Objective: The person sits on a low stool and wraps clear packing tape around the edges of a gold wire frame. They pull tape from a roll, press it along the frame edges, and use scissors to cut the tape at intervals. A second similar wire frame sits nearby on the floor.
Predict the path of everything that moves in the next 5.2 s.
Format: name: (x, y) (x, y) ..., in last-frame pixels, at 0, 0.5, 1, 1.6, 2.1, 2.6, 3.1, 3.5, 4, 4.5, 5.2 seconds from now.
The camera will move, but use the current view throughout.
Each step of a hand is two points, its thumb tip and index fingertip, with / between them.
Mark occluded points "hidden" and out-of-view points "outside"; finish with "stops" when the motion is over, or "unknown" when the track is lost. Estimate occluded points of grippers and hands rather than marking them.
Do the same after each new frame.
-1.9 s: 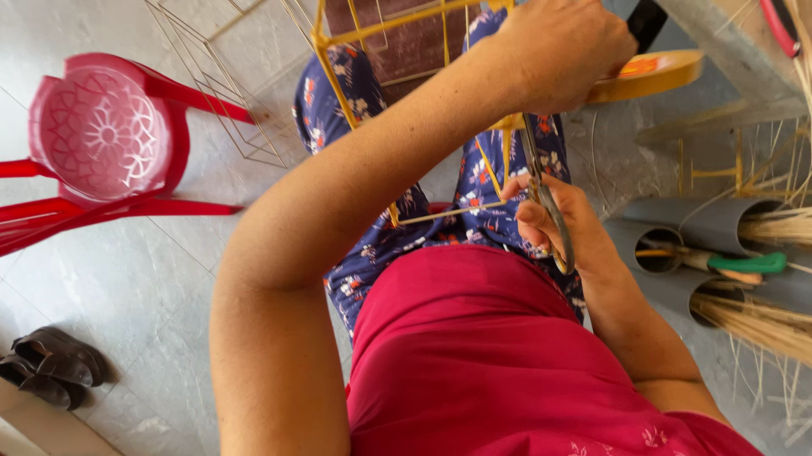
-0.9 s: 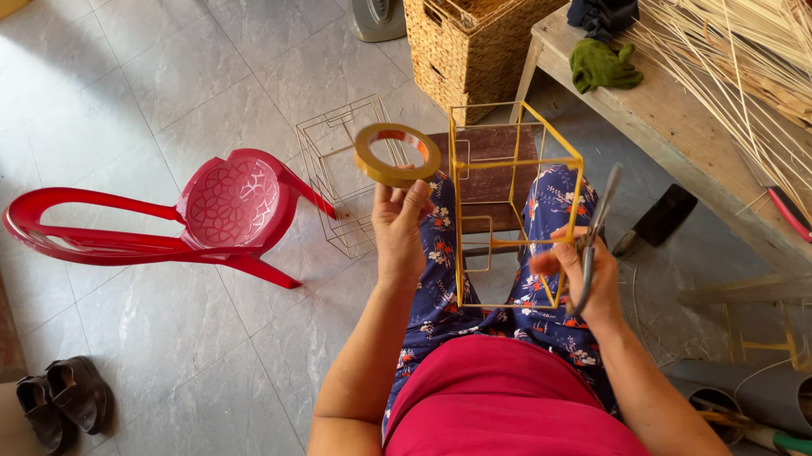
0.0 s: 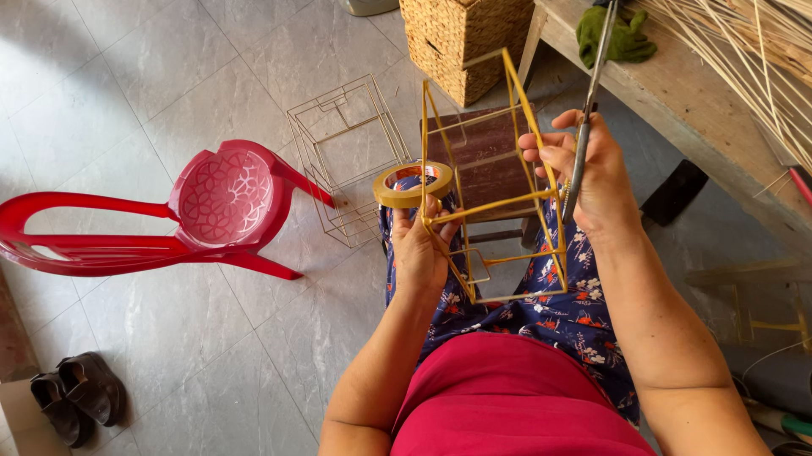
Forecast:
yellow tape roll: (414, 184) (410, 191) (383, 163) (437, 117) (419, 202) (414, 272) (545, 282) (531, 251) (546, 244) (686, 268) (649, 253)
metal scissors: (586, 114) (608, 187) (581, 269) (730, 136) (655, 245) (742, 255) (669, 280) (652, 264) (672, 237) (792, 294) (735, 251)
gold box-shaped wire frame: (492, 177) (487, 165) (466, 181) (556, 148) (535, 152) (529, 186) stops
left hand: (430, 201)/(418, 185) (427, 202)/(415, 188) (402, 170)/(390, 161) (471, 156)/(459, 138) (448, 225)/(437, 210) (427, 343)/(429, 312) (462, 255)/(470, 228) (452, 209)/(452, 192) (478, 221)/(473, 207) (467, 221)/(458, 214) (497, 238)/(521, 214)
right hand: (547, 148)/(558, 121) (557, 204)/(575, 185) (552, 268)/(563, 259) (645, 132)/(665, 134) (595, 240)/(612, 231) (653, 243)/(675, 231) (615, 316)/(612, 263) (592, 293)/(604, 244) (621, 279)/(624, 232) (728, 300)/(745, 262) (680, 265)/(693, 233)

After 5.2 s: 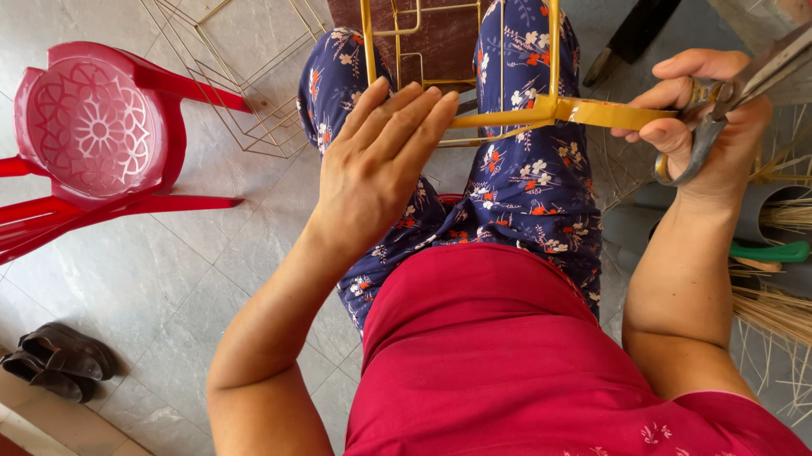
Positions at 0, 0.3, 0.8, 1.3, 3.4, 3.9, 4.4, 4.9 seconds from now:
yellow tape roll: (615, 115) (619, 112) (614, 115) (614, 114) hidden outside (300, 47) (470, 181)
metal scissors: (723, 96) (726, 91) (726, 91) (728, 91) (609, 103) (593, 108) (578, 134) (651, 133)
gold box-shaped wire frame: (459, 57) (463, 50) (459, 49) (462, 46) (463, 40) (419, 20) (457, 43) (455, 68)
left hand: (421, 138)/(447, 98) (438, 132)/(455, 115) (533, 126)/(543, 102) (548, 120)/(546, 101) unknown
right hand: (653, 128)/(672, 77) (656, 122)/(671, 76) (655, 127)/(666, 78) (658, 123)/(671, 77) (550, 105)/(580, 103) (522, 122)/(548, 117) (524, 140)/(545, 137) (577, 189)/(599, 102)

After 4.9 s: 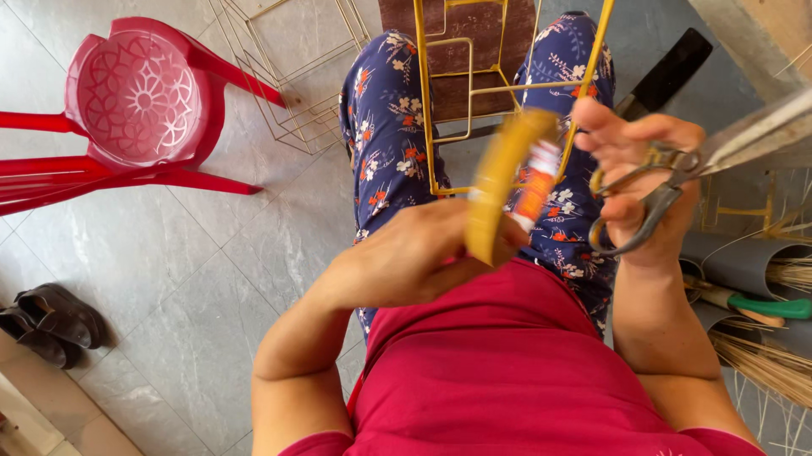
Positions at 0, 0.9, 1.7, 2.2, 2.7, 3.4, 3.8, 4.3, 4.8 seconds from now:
yellow tape roll: (514, 184) (580, 114) (692, 101) (652, 93) (652, 93) (648, 94) (668, 100) (653, 91) (657, 91)
metal scissors: (689, 162) (737, 102) (801, 113) (753, 72) (751, 75) (767, 73) (778, 82) (600, 195) (581, 177)
gold box-shaped wire frame: (505, 86) (505, 86) (507, 84) (498, 84) (494, 82) (485, 63) (479, 61) stops
left hand: (492, 266)/(511, 239) (469, 68)/(459, 51) (486, 92)/(495, 66) (467, 110)/(479, 96) (483, 111)/(504, 87) (556, 99)/(545, 94) (600, 85)/(604, 82) (591, 85)/(614, 72) (598, 77)/(622, 65)
right hand: (613, 206)/(641, 130) (660, 153)/(668, 84) (723, 104)/(736, 84) (686, 97)/(711, 57) (694, 99)/(715, 55) (702, 104)/(722, 57) (698, 108)/(736, 62) (577, 250)/(569, 201) (577, 203)/(552, 161)

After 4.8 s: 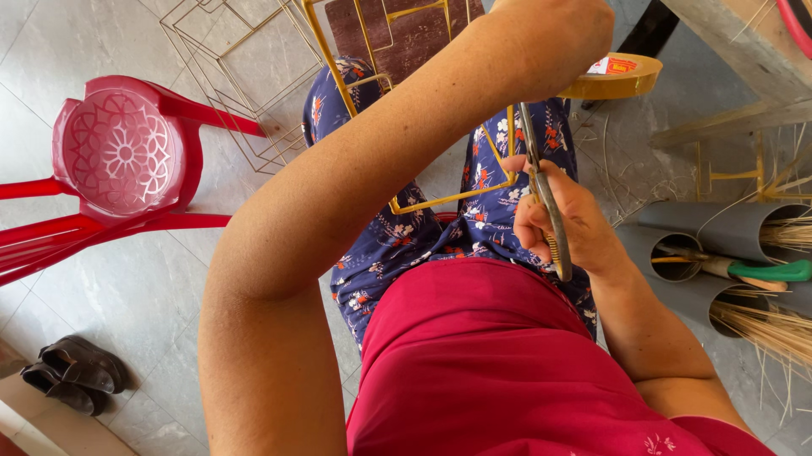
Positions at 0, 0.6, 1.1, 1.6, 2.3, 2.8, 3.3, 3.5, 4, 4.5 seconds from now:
yellow tape roll: (609, 76) (674, 15) (473, 41) (278, 65) (313, 81) (518, 191) (504, 198) (486, 194) (467, 152) (475, 133)
metal scissors: (537, 177) (561, 150) (559, 71) (519, 145) (581, 113) (614, 109) (612, 123) (610, 138) (578, 111) (594, 71)
gold box-shaped wire frame: (412, 79) (412, 79) (421, 85) (434, 95) (424, 70) (427, 92) stops
left hand: (548, 70)/(569, 54) (606, 41)/(612, 29) outside (303, 103)/(295, 86) (370, 144)/(358, 131) (469, 264)/(492, 226) (432, 222)/(443, 173) (395, 197)/(396, 169) (341, 151)/(327, 115) (381, 149)/(369, 118)
right hand: (533, 205)/(509, 163) (544, 189)/(530, 156) (504, 83)/(524, 57) (490, 147)/(498, 141) (527, 118)/(557, 97) (568, 161)/(574, 105) (578, 180)/(560, 128) (562, 193)/(557, 141) (513, 167)/(528, 103) (523, 134)/(549, 80)

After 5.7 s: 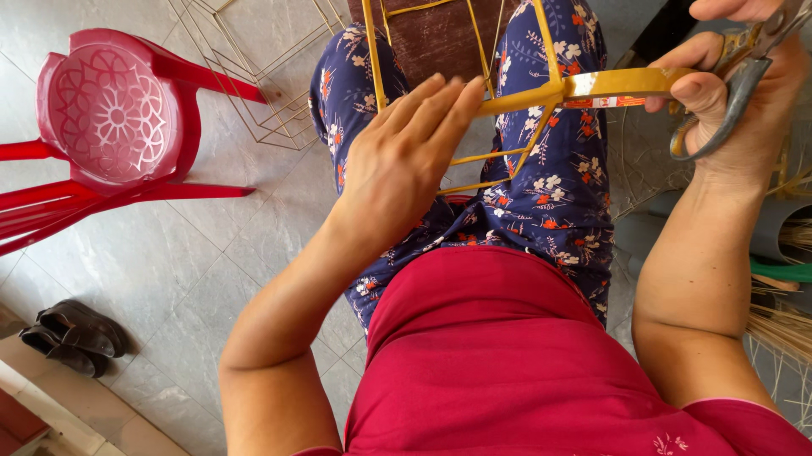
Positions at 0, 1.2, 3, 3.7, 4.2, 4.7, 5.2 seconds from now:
yellow tape roll: (628, 87) (640, 98) hidden hidden outside (347, 75) (374, 210)
metal scissors: (768, 28) (783, 65) (615, 51) outside (565, 7) (579, 112) (677, 185)
gold box-shaped wire frame: (463, 76) (465, 84) (454, 64) (464, 52) outside (429, 44) (454, 44)
left hand: (450, 127)/(475, 72) (572, 107)/(587, 87) unknown
right hand: (682, 92)/(708, 32) (694, 108)/(753, 52) (550, 71)/(562, 54) outside (507, 34)/(519, 6) (531, 134)/(548, 98) (590, 226)/(611, 143)

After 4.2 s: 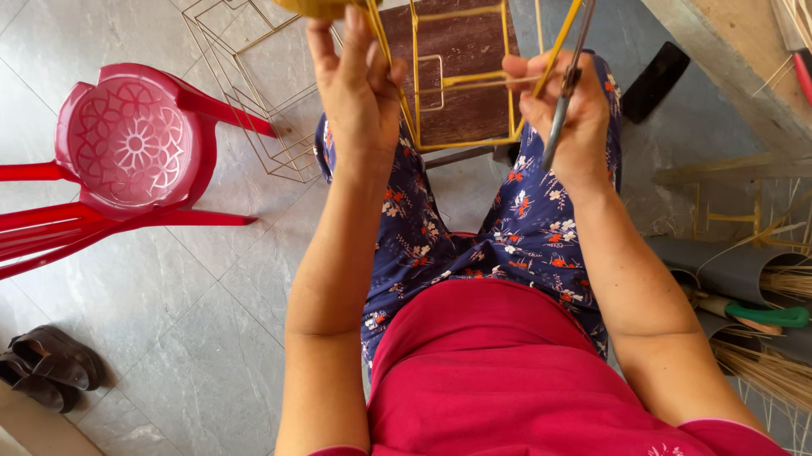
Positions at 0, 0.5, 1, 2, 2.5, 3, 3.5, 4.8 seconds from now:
yellow tape roll: (324, 5) (372, 121) (400, 242) (542, 153) (561, 148) (709, 121) (646, 112) (636, 124)
metal scissors: (570, 79) (578, 164) (674, 230) (670, 151) (689, 139) (720, 112) (742, 92) (757, 99)
gold box-shaped wire frame: (467, 63) (450, 100) (485, 106) stops
left hand: (353, 22)/(337, 7) (397, 157)/(383, 145) (391, 297)/(393, 277) (409, 149)/(395, 128) (430, 154)/(422, 139) (417, 160)/(411, 143) (420, 154)/(415, 125) (595, 137)/(599, 93)
right hand: (519, 97)/(531, 76) (535, 180)/(551, 150) (601, 263)/(616, 193) (622, 190)/(624, 112) (647, 181)/(628, 111) (746, 150)/(742, 120) (685, 126)/(699, 106) (687, 132)/(707, 106)

